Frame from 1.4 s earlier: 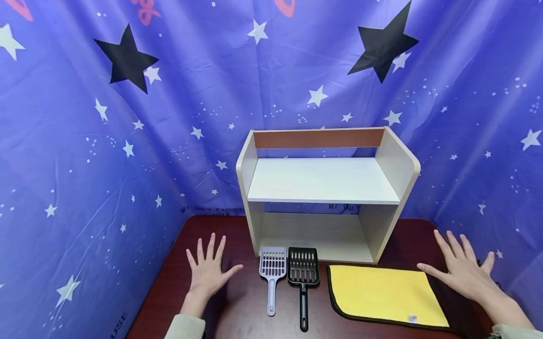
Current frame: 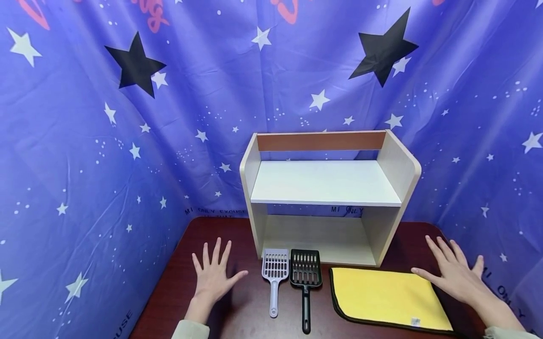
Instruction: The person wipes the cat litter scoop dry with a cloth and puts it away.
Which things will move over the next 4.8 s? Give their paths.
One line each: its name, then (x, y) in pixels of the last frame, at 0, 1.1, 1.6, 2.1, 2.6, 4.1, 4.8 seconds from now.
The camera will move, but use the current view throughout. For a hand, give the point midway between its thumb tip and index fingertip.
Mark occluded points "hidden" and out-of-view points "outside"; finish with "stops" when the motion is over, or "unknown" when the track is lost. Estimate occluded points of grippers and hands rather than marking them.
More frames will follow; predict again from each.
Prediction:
right hand: (428, 252) (421, 260) (413, 270) (401, 277) (395, 279) (385, 284) (390, 284)

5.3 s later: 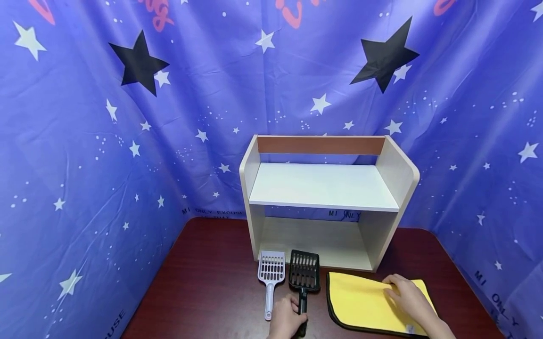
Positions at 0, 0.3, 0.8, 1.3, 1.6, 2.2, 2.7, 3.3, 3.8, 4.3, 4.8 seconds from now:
black cat litter scoop: (304, 282) (307, 282) (305, 281) (298, 279) (298, 272) (298, 264) (305, 263) (309, 268) stops
yellow cloth with black trim: (379, 303) (379, 303) (372, 296) (370, 292) (362, 285) (353, 281) (341, 278) (336, 279) (332, 279) (330, 275) (335, 274)
left hand: (307, 314) (303, 309) (295, 304) (287, 302) (285, 296) (281, 285) (286, 284) (292, 284) (298, 289) (299, 289) (294, 290)
right hand: (389, 291) (390, 289) (383, 279) (382, 269) (374, 266) (355, 267) (346, 263) (338, 259) (335, 257) (337, 253) (343, 251)

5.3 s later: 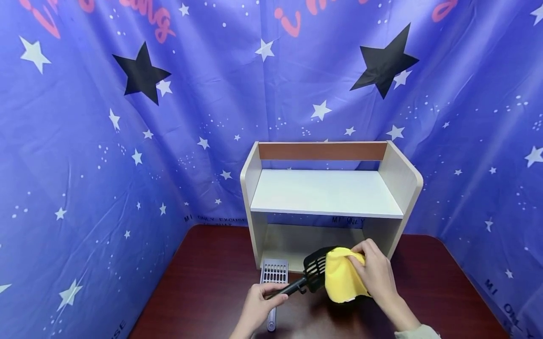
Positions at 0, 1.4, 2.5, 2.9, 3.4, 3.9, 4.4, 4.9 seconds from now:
yellow cloth with black trim: (344, 276) (332, 280) (339, 280) (346, 275) (339, 278) (334, 283) (336, 284) (341, 283)
right hand: (355, 256) (340, 261) (350, 256) (357, 255) (349, 260) (338, 263) (343, 264) (352, 261)

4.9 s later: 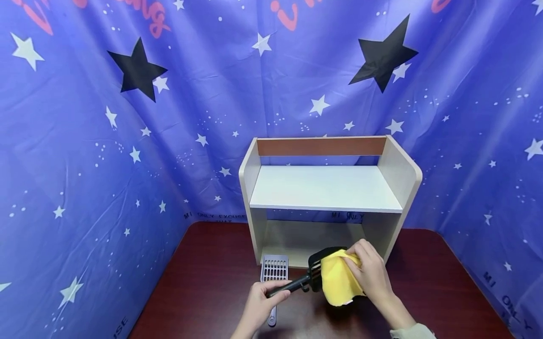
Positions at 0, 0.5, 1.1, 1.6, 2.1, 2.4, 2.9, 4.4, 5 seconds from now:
black cat litter scoop: (316, 275) (313, 274) (303, 268) (303, 270) (313, 278) (317, 282) (313, 282) (305, 274) (305, 273)
yellow cloth with black trim: (340, 278) (346, 276) (357, 269) (363, 261) (356, 259) (343, 259) (332, 261) (356, 278) (357, 274)
left hand: (295, 290) (289, 290) (276, 282) (273, 282) (281, 284) (286, 284) (283, 283) (274, 278) (273, 278)
right hand: (351, 257) (358, 257) (374, 253) (379, 245) (354, 241) (337, 250) (334, 260) (360, 262) (362, 258)

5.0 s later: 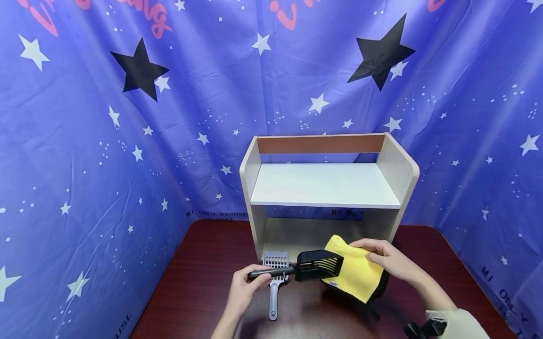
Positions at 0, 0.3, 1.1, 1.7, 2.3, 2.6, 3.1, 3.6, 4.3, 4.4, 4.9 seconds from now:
yellow cloth with black trim: (356, 269) (351, 266) (327, 254) (338, 260) (347, 268) (350, 268) (350, 264) (341, 248) (319, 247) stops
right hand: (361, 253) (352, 250) (332, 251) (339, 252) (351, 252) (356, 254) (357, 245) (347, 239) (326, 252) (326, 253) (333, 251)

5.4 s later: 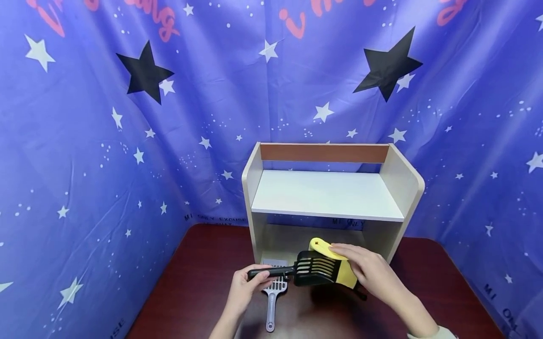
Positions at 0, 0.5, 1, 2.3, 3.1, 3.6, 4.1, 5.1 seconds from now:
black cat litter scoop: (304, 269) (302, 268) (306, 271) (304, 272) (302, 266) (302, 262) (308, 258) (308, 267)
yellow cloth with black trim: (343, 266) (343, 266) (344, 263) (329, 259) (343, 270) (346, 278) (343, 280) (343, 262)
left hand: (273, 272) (271, 271) (275, 275) (273, 272) (272, 268) (271, 267) (280, 268) (294, 292)
right hand: (345, 256) (350, 255) (348, 249) (339, 260) (351, 259) (357, 264) (359, 264) (352, 260)

